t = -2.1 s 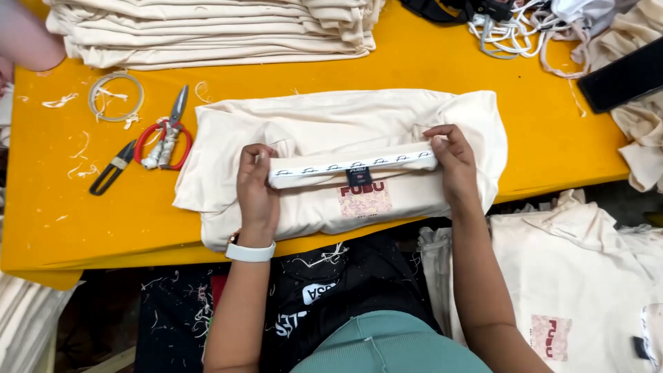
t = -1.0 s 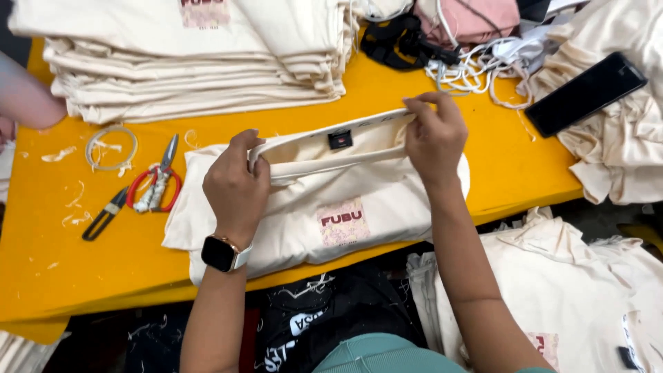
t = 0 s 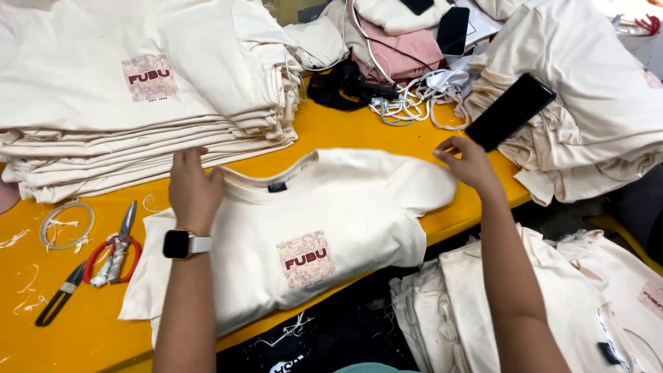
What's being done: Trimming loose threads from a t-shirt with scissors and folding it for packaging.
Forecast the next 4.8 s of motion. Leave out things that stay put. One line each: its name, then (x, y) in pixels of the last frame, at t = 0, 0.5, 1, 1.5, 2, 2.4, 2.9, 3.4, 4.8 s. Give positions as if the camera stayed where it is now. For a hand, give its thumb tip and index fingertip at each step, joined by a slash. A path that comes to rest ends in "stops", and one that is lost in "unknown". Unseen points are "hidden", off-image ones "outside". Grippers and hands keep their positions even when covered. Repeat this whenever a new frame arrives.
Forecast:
cream FUBU t-shirt: (290, 236) (287, 235) (296, 225) (294, 223) (297, 227) (287, 239) (276, 242) (277, 244) (265, 249)
left hand: (216, 170)/(204, 152) (328, 150)/(312, 139) (313, 169)/(289, 123) (312, 171)/(284, 122) (313, 157)/(291, 124) (385, 228)/(361, 187) (286, 213)/(294, 212) (269, 273)/(259, 244) (241, 282)/(247, 250)
right hand: (435, 154)/(438, 151) (422, 189)/(438, 195) (452, 205)/(461, 175) (453, 210)/(461, 171) (467, 177)/(473, 155) (433, 172)/(429, 170) (412, 247)/(386, 226) (350, 220)/(336, 203) (394, 240)/(381, 232)

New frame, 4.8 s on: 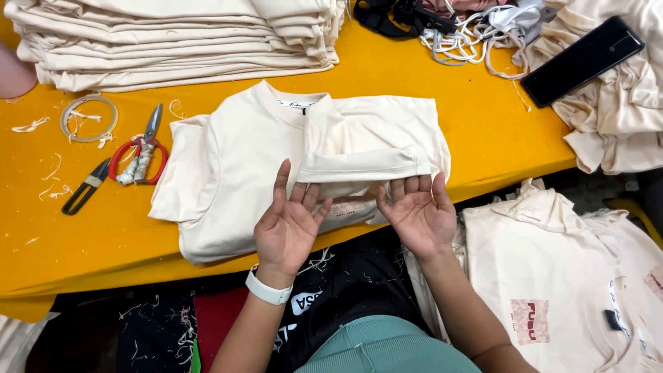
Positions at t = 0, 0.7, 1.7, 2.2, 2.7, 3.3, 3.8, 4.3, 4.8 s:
cream FUBU t-shirt: (306, 166) (304, 167) (306, 169) (307, 170) (334, 156) (328, 157) (323, 160) (318, 161) (316, 162)
left hand: (279, 194)/(286, 164) (313, 213)/(324, 181) (318, 205)/(316, 185) (296, 215)/(292, 179) (203, 139)/(183, 133) (255, 157)/(239, 118) (269, 132)/(270, 123) (270, 132)/(271, 123) (289, 229)/(285, 219)
right hand: (440, 176)/(429, 165) (436, 169)/(405, 165) (414, 195)/(378, 160) (403, 185)/(395, 175) (272, 178)/(271, 136) (283, 104)/(274, 81) (327, 220)/(329, 223) (316, 200)/(310, 206) (307, 175)/(302, 179)

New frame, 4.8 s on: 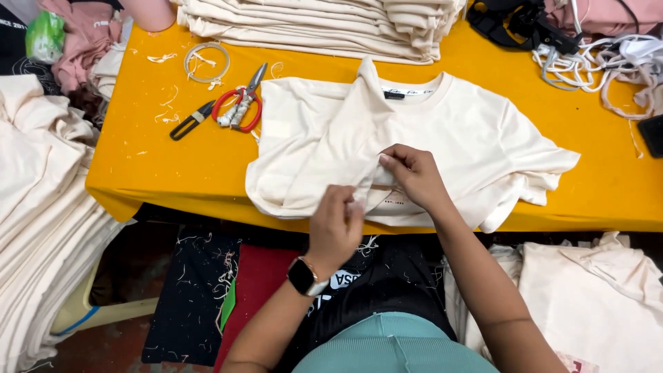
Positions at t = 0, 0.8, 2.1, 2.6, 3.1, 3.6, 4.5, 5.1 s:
red-handled scissors: (243, 98) (243, 98) (243, 98) (243, 98) (247, 88) (269, 94) (365, 183) (360, 165)
left hand: (357, 203)/(356, 192) (318, 181)/(323, 170) (351, 198)/(372, 182) (335, 178)/(346, 168) (249, 97)/(237, 94) (284, 128)/(270, 100) (384, 204)/(368, 189) (380, 188)/(370, 171)
right hand: (384, 158)/(377, 161) (456, 168)/(433, 160) (511, 168)/(488, 198) (514, 179)/(485, 208) (497, 146)/(533, 84) (391, 182)/(446, 112) (410, 164)/(430, 133) (406, 193)/(409, 162)

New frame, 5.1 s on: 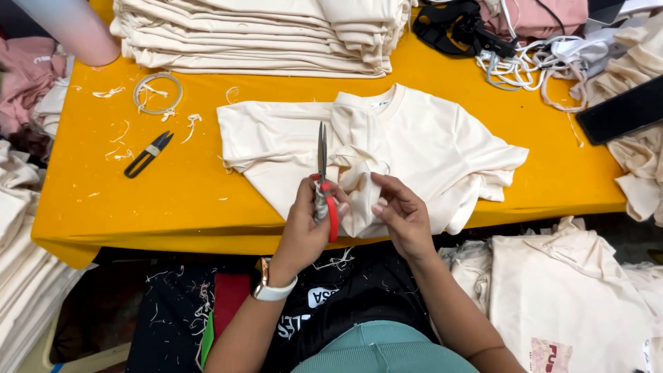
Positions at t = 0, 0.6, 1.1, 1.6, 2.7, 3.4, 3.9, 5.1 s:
red-handled scissors: (324, 186) (349, 227) (354, 225) (340, 220) (342, 136) (328, 130) (344, 153) (347, 221)
left hand: (346, 207)/(335, 191) (339, 258)/(342, 233) (347, 256)/(350, 228) (348, 247)/(343, 221) (358, 151)/(346, 137) (355, 157)/(338, 130) (353, 171)/(347, 160) (341, 254)/(339, 228)
right hand: (373, 208)/(373, 177) (377, 204)/(389, 170) (376, 206)/(391, 172) (370, 205)/(388, 163) (364, 223)/(362, 214) (373, 210)/(374, 170) (361, 235)/(353, 202) (373, 203)/(390, 169)

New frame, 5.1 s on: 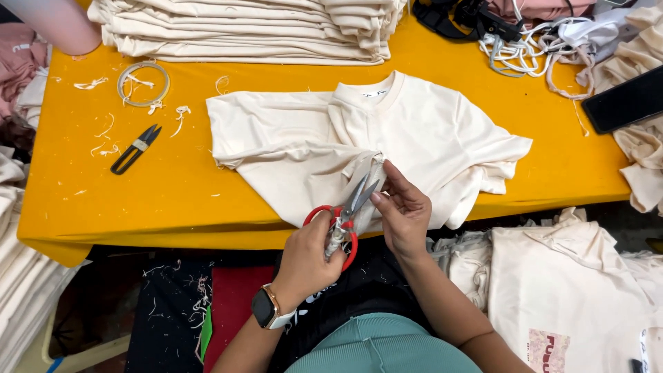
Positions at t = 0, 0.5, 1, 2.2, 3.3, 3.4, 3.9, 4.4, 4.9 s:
cream FUBU t-shirt: (366, 149) (365, 149) (366, 148) (365, 147) (365, 152) (365, 152) (363, 153) (402, 158) (405, 134)
red-handled scissors: (343, 217) (350, 215) (351, 216) (355, 213) (322, 195) (326, 191) (341, 187) hidden hidden
left hand: (337, 249)/(335, 222) (341, 245)/(344, 218) (341, 247)/(344, 224) (346, 245)/(348, 217) (354, 208)/(340, 186) (356, 206)/(343, 186) (357, 204)/(349, 179) unknown
right hand: (370, 196)/(388, 162) (369, 200)/(388, 166) (369, 202)/(389, 167) (369, 211)/(387, 180) (372, 219)/(389, 171) (377, 215)/(385, 179) (373, 207)/(381, 181) (369, 217)/(367, 185) (370, 200)/(364, 165)

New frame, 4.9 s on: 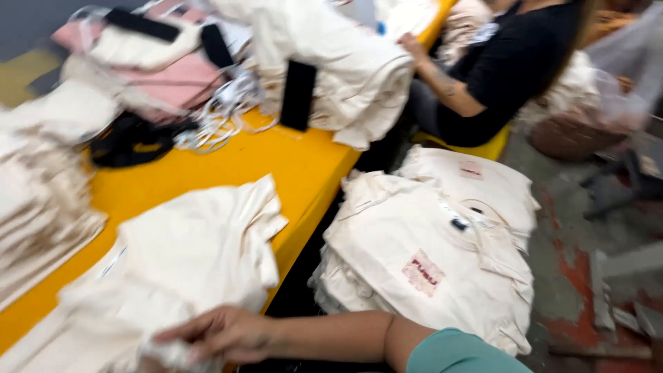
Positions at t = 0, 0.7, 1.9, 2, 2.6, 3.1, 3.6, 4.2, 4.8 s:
cream FUBU t-shirt: (171, 280) (132, 331) (129, 338) stops
left hand: (184, 350)/(160, 338) outside outside outside outside outside outside outside outside
right hand: (194, 360)/(162, 338) (197, 351)/(171, 312) (193, 355)/(176, 319) (187, 360)/(170, 318) (185, 368)/(167, 328) (185, 367)/(166, 328) (182, 372)/(163, 331) (189, 366)/(162, 327) (187, 365)/(159, 328)

